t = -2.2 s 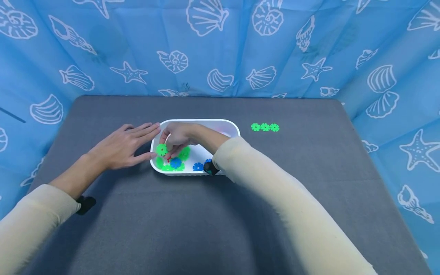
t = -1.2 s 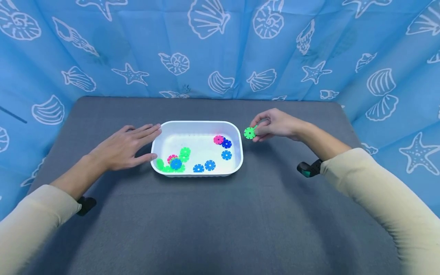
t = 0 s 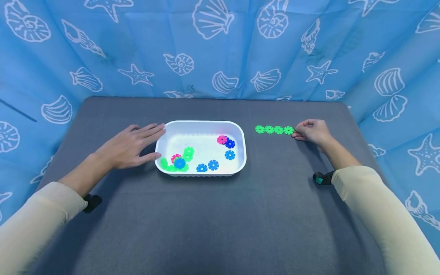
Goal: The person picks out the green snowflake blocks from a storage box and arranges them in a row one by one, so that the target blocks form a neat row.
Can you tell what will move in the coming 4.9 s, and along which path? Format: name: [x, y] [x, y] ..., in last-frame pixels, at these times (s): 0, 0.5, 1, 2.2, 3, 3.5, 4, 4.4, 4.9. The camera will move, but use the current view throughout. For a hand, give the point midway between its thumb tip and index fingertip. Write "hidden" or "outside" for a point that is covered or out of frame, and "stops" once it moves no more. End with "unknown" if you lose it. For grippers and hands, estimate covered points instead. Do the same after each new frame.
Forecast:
green snowflake block: [164, 163] [164, 163] [164, 163] [164, 163] [164, 163] [164, 164] [166, 166] [167, 168] [184, 164]
right hand: [300, 128] [301, 123] [261, 113] [180, 165] [170, 155] [167, 164] [167, 167] [173, 169] [188, 164]

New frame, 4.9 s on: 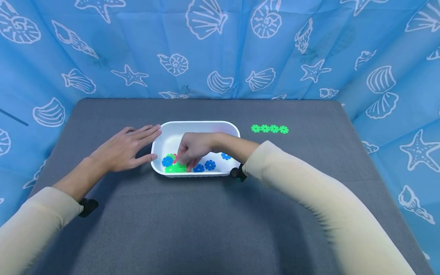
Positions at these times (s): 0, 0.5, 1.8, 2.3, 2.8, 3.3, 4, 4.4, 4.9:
green snowflake block: [180, 165] [218, 158] [296, 128] [294, 131] stops
right hand: [184, 165] [222, 155] [304, 125] [303, 126] [290, 113] [240, 114] [192, 150] [179, 162] [176, 166]

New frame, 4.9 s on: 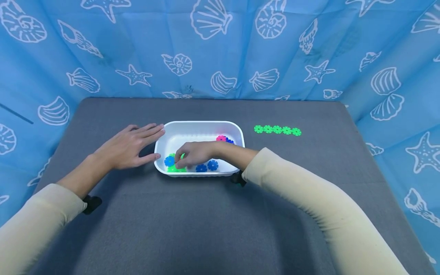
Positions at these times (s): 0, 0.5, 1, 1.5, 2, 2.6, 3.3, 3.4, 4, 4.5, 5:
green snowflake block: [181, 170] [184, 170] [187, 169] [190, 169] [215, 161] [260, 141] [300, 129] [304, 130] [308, 133] stops
right hand: [179, 166] [180, 171] [186, 173] [195, 169] [219, 158] [265, 137] [307, 126] [310, 127] [313, 129] [314, 127] [296, 112]

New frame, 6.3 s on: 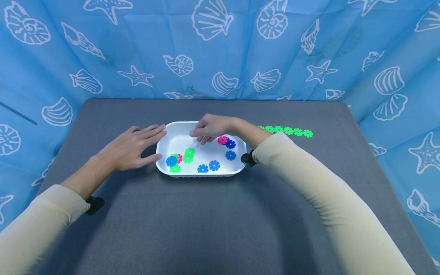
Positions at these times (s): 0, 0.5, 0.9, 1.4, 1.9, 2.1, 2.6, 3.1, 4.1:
green snowflake block: [188, 158] [188, 158] [187, 163] [186, 168] hidden hidden hidden [189, 171] [239, 138]
right hand: [196, 137] [189, 146] [187, 155] [187, 163] [187, 171] [187, 171] [193, 172] [197, 171] [246, 137]

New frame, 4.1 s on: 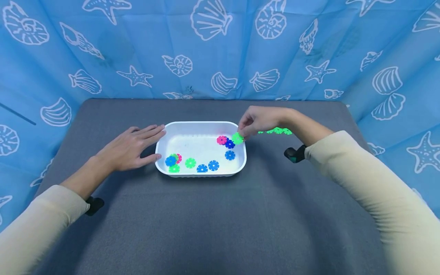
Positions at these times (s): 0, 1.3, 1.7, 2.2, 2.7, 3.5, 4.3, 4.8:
green snowflake block: [238, 138] [315, 131] stops
right hand: [245, 137] [322, 129] [325, 131] [322, 122] [270, 109] [201, 144] [188, 163] [188, 171]

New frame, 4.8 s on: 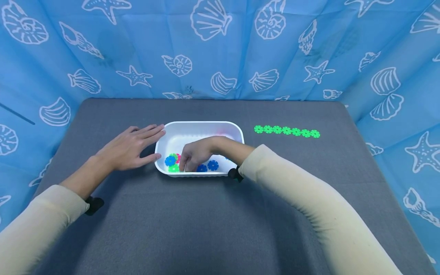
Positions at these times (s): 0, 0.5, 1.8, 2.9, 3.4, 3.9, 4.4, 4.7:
green snowflake block: hidden hidden [253, 142] [323, 132] [327, 134] [325, 135] [325, 135] hidden
right hand: [187, 171] [194, 171] [255, 136] [329, 129] [335, 131] [336, 124] [294, 107] [256, 104]

